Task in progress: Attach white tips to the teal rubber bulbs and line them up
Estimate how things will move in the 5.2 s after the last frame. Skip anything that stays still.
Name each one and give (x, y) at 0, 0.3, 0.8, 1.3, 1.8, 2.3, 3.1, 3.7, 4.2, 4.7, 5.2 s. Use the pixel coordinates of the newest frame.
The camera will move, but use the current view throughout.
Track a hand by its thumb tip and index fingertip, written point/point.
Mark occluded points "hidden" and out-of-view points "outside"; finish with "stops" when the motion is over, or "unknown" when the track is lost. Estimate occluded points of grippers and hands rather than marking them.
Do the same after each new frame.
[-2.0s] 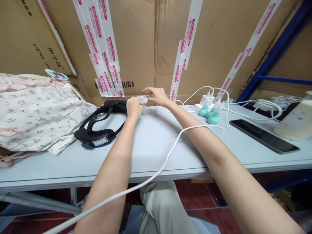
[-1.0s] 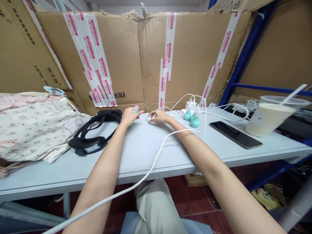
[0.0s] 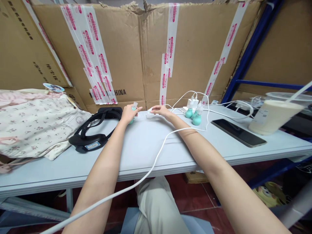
teal rubber bulb: (133, 109) (130, 107) (131, 107) (133, 108) (134, 108) (134, 109) (136, 110) (140, 114) (142, 115) (142, 114) (144, 113)
left hand: (141, 107)/(138, 113) (136, 106)/(135, 109) (135, 105)/(136, 103) (139, 106)/(138, 106) (140, 107)/(139, 107) (140, 108)/(139, 107) (142, 110)/(140, 107) (144, 115)/(142, 113) (147, 114)/(144, 114) stops
right hand: (150, 112)/(150, 111) (149, 121)/(149, 118) (149, 120)/(151, 117) (148, 119)/(150, 117) (147, 108)/(146, 110) (148, 106)/(146, 107) (148, 118)/(151, 116) (145, 112)/(145, 111) (148, 110)/(148, 111) stops

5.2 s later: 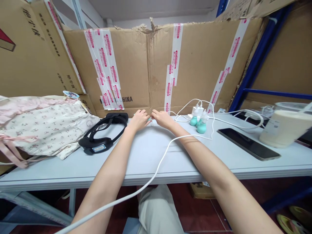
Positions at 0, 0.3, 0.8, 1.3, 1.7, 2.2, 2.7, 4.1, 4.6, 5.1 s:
teal rubber bulb: (149, 120) (147, 120) (136, 110) (127, 109) (127, 108) (128, 109) (128, 110) (125, 111) (128, 111) (130, 111)
clear plastic cap: hidden hidden (141, 104) (130, 102) (129, 102) (129, 102) (129, 104) (126, 106) (130, 105) (132, 106)
left hand: (152, 121)/(148, 119) (151, 121)/(148, 118) (141, 107)/(139, 106) (130, 104)/(129, 105) (130, 104)/(130, 106) (129, 103)/(131, 107) (131, 105)/(131, 108) (126, 106)/(127, 108) (130, 106)/(130, 108) (133, 107)/(132, 108)
right hand: (154, 117)/(153, 117) (153, 116)/(151, 117) (165, 103)/(164, 103) (147, 117)/(145, 115) (144, 120)/(145, 119) (144, 124)/(144, 122) (146, 122)/(146, 121) (146, 121)/(145, 122) stops

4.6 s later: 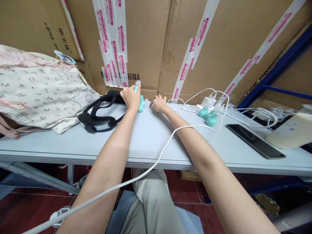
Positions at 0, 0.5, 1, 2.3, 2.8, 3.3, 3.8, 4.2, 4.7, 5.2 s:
teal rubber bulb: (136, 90) (138, 90) (152, 93) (124, 83) (133, 85) (132, 87) (132, 87) (132, 87) (142, 94) (145, 100)
clear plastic cap: (138, 83) (141, 85) (157, 87) (158, 91) (148, 103) hidden hidden hidden hidden hidden
left hand: (139, 84)/(137, 88) (142, 86)/(140, 88) (154, 91)/(156, 86) (128, 77)/(126, 81) (137, 81)/(133, 83) (137, 82)/(133, 83) (136, 82)/(133, 84) (136, 81)/(133, 84) (144, 84)/(143, 86) (148, 87)/(149, 93)
right hand: (154, 106)/(150, 108) (155, 104)/(151, 105) (156, 87)/(152, 86) (159, 90)/(156, 87) (147, 108)/(147, 104) (147, 104)/(147, 101) (139, 104)/(141, 102) (140, 104)/(142, 102) (146, 94)/(148, 88) (146, 94)/(145, 92)

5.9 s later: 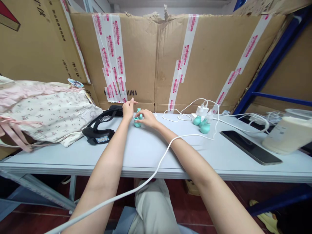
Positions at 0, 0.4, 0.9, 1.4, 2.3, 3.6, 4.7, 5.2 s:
teal rubber bulb: (205, 128) (205, 128) (205, 128) (205, 128) (158, 118) hidden (155, 111) (157, 114)
left hand: (132, 97)/(138, 104) (132, 98)/(138, 104) (134, 99)/(139, 105) (137, 101)/(140, 107) (167, 114)/(162, 121) unknown
right hand: (135, 120)/(136, 118) (136, 120)/(137, 118) (150, 102)/(149, 102) (204, 116)/(209, 110) (167, 109)/(170, 107) (167, 103)/(164, 108) (161, 108)/(161, 108) (164, 110)/(164, 111)

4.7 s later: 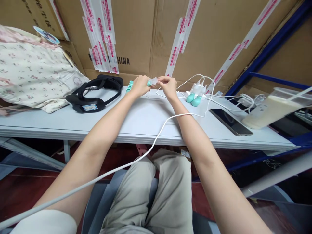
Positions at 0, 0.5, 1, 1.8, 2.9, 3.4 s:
teal rubber bulb: (148, 83) (150, 87) (152, 90) stops
left hand: (153, 85)/(150, 86) (157, 87)/(153, 91) (157, 92)/(154, 95) (157, 90)/(152, 93) (151, 90)/(151, 90) (151, 89)/(151, 89)
right hand: (155, 80)/(155, 80) (158, 81)/(158, 84) (158, 87)/(158, 87) (158, 87)/(156, 87) (158, 83)/(156, 83) (157, 83)/(157, 82)

